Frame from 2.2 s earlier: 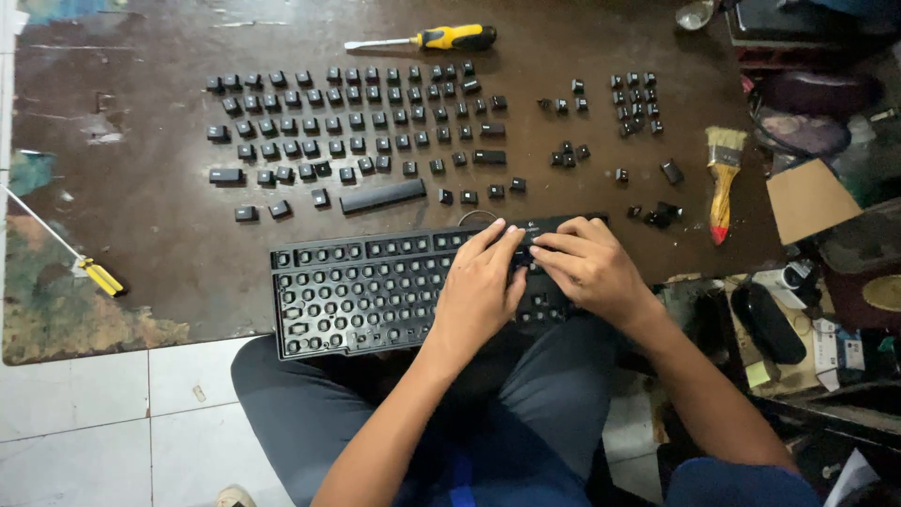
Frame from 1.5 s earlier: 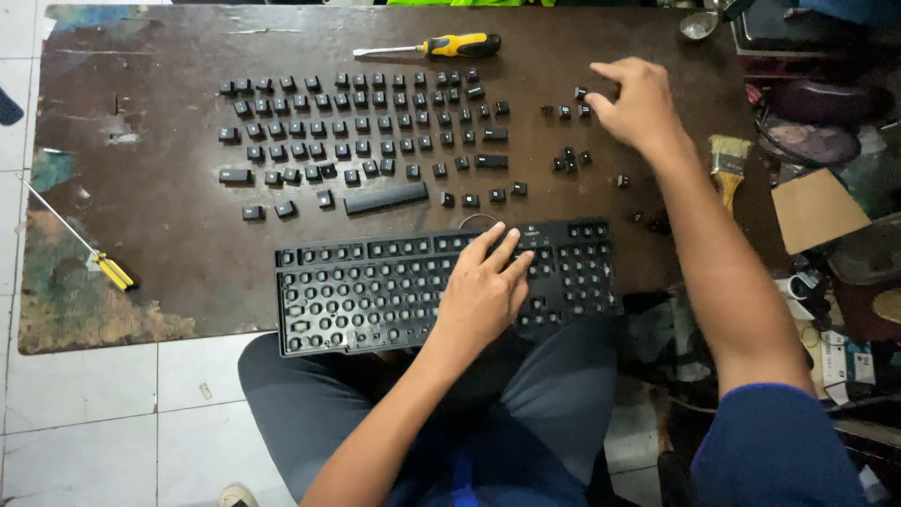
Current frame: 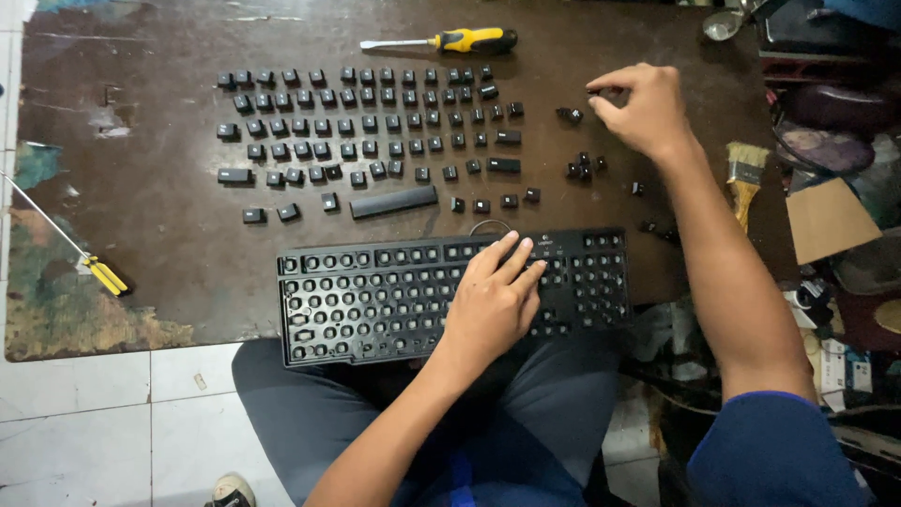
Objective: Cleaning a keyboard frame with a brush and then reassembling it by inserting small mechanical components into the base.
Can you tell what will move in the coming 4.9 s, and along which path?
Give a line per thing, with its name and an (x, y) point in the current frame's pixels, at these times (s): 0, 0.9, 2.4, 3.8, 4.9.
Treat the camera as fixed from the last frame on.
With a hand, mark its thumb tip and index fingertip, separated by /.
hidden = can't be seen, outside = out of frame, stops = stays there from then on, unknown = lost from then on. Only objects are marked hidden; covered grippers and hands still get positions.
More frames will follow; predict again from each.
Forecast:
black navigation keycap: (593, 93) (551, 258) stops
right hand: (595, 98)/(589, 86) (562, 269)/(555, 264) (563, 277)/(556, 262) (568, 99)/(567, 92) (576, 119)/(569, 99)

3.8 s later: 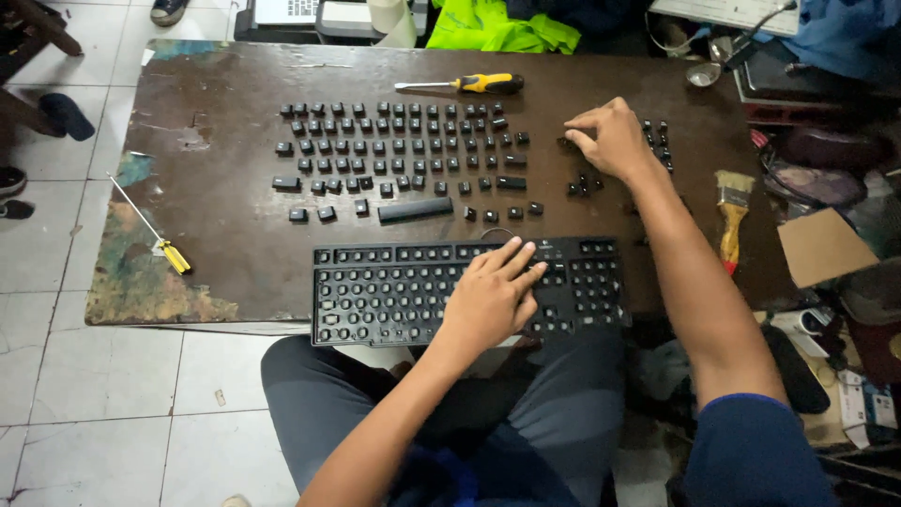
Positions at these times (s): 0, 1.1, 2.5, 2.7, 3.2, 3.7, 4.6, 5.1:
black navigation keycap: (572, 139) (573, 141) (532, 270) (533, 269) (539, 270) hidden hidden hidden
black navigation keycap: (562, 141) (562, 141) (562, 141) (562, 141) (562, 141) (575, 145) (542, 271) (542, 275)
left hand: (529, 292)/(544, 268) (529, 293)/(543, 267) (520, 289)/(535, 242) (523, 288)/(536, 243) (529, 285)/(538, 258) stops
right hand: (571, 135)/(569, 129) (577, 151)/(570, 134) (539, 288)/(538, 283) (539, 283)/(535, 280) (544, 293)/(542, 287) (591, 147)/(568, 131) (552, 283)/(547, 277) (552, 280)/(548, 278)

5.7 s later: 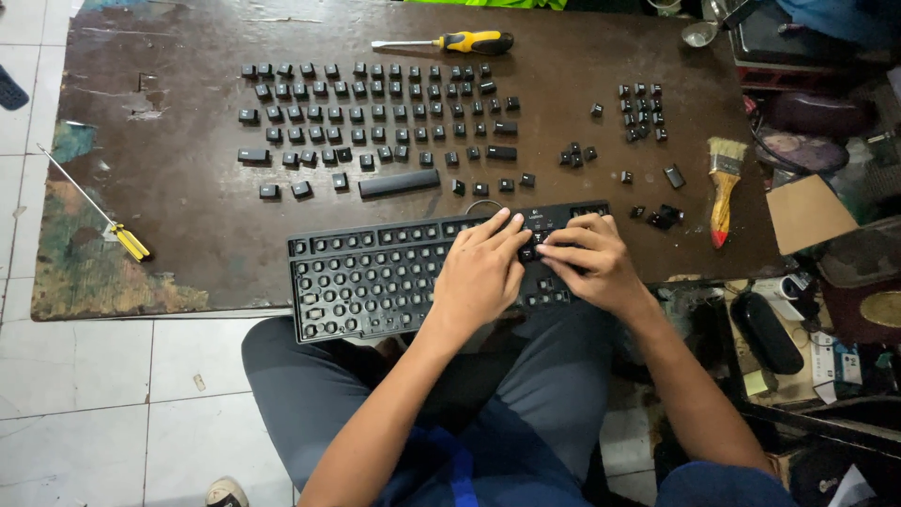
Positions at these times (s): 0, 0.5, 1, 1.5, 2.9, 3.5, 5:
black navigation keycap: (597, 108) (597, 108) (597, 108) (595, 108) (557, 257) stops
black arrow keycap: (566, 158) (566, 158) (566, 158) (566, 158) (566, 158) (565, 155) (541, 297)
left hand: (514, 257)/(530, 233) (516, 259)/(531, 233) (522, 270)/(539, 250) (527, 267)/(536, 232) stops
right hand: (546, 256)/(542, 251) (540, 268)/(536, 261) (613, 123)/(616, 98) (593, 119)/(592, 95) (563, 263)/(559, 255) (570, 165)/(568, 149) (550, 316)/(542, 304)

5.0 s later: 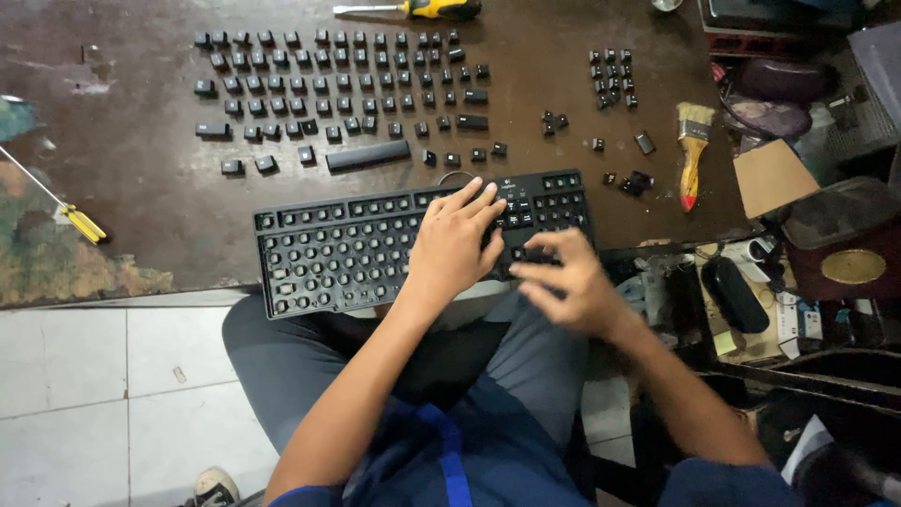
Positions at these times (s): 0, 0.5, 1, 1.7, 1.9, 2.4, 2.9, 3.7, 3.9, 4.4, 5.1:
black arrow keycap: (548, 117) (546, 112) (542, 109) (520, 258) stops
black arrow keycap: (548, 130) (548, 130) (548, 130) (548, 130) (548, 130) (548, 130) (548, 130) (536, 144) (537, 139) (540, 138) (529, 259)
right hand: (524, 283)/(516, 271) (542, 122)/(541, 108) (538, 115)/(538, 110) (521, 261)/(518, 258) (521, 261)/(516, 255) (531, 273)/(518, 256) (549, 208)/(539, 200) (546, 150)/(535, 141) (549, 137)/(534, 123) (542, 145)/(538, 134) (536, 272)/(528, 252)

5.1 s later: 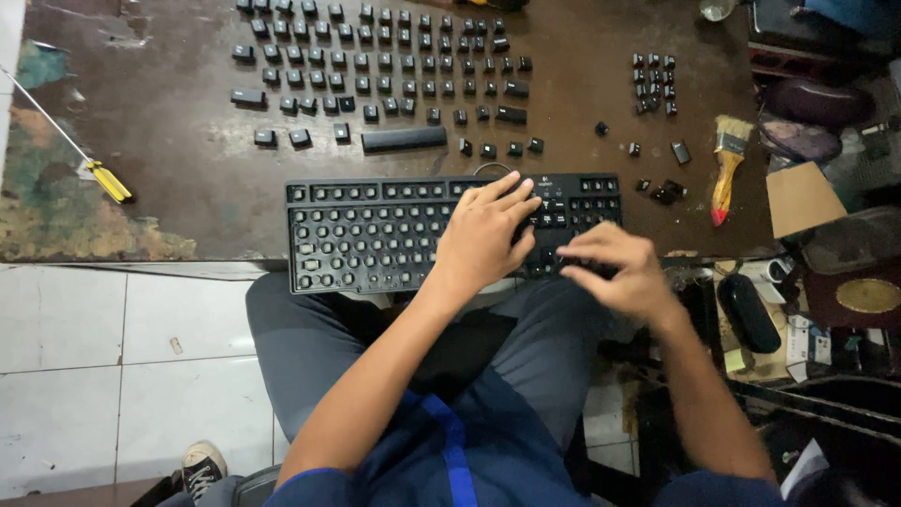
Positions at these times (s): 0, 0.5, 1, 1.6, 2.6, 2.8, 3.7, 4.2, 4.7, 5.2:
black arrow keycap: (601, 128) (601, 128) (601, 128) (601, 128) (590, 127) (586, 135) (590, 146) (581, 140) stops
right hand: (564, 273)/(559, 253) (558, 279)/(553, 262) (548, 287)/(547, 263) (545, 279)/(545, 270) (583, 131)/(583, 118) (585, 140)/(584, 132) (596, 153)/(593, 144) (582, 147)/(582, 135) (585, 148)/(578, 132) (580, 148)/(572, 133)

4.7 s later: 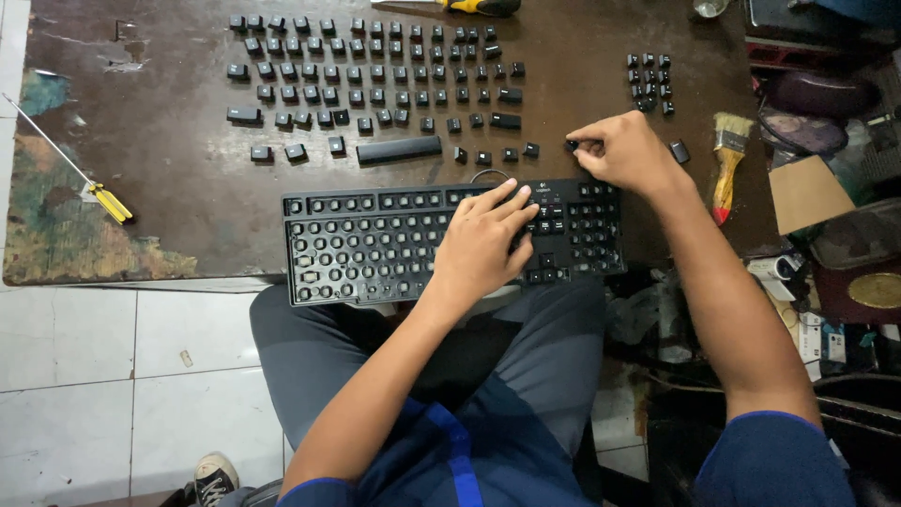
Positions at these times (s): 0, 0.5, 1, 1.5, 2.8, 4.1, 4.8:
black arrow keycap: (572, 145) (571, 145) (575, 267) (562, 274) stops
right hand: (581, 152)/(573, 136) (576, 153)/(567, 138) (581, 278)/(577, 259) (567, 283)/(564, 271) stops

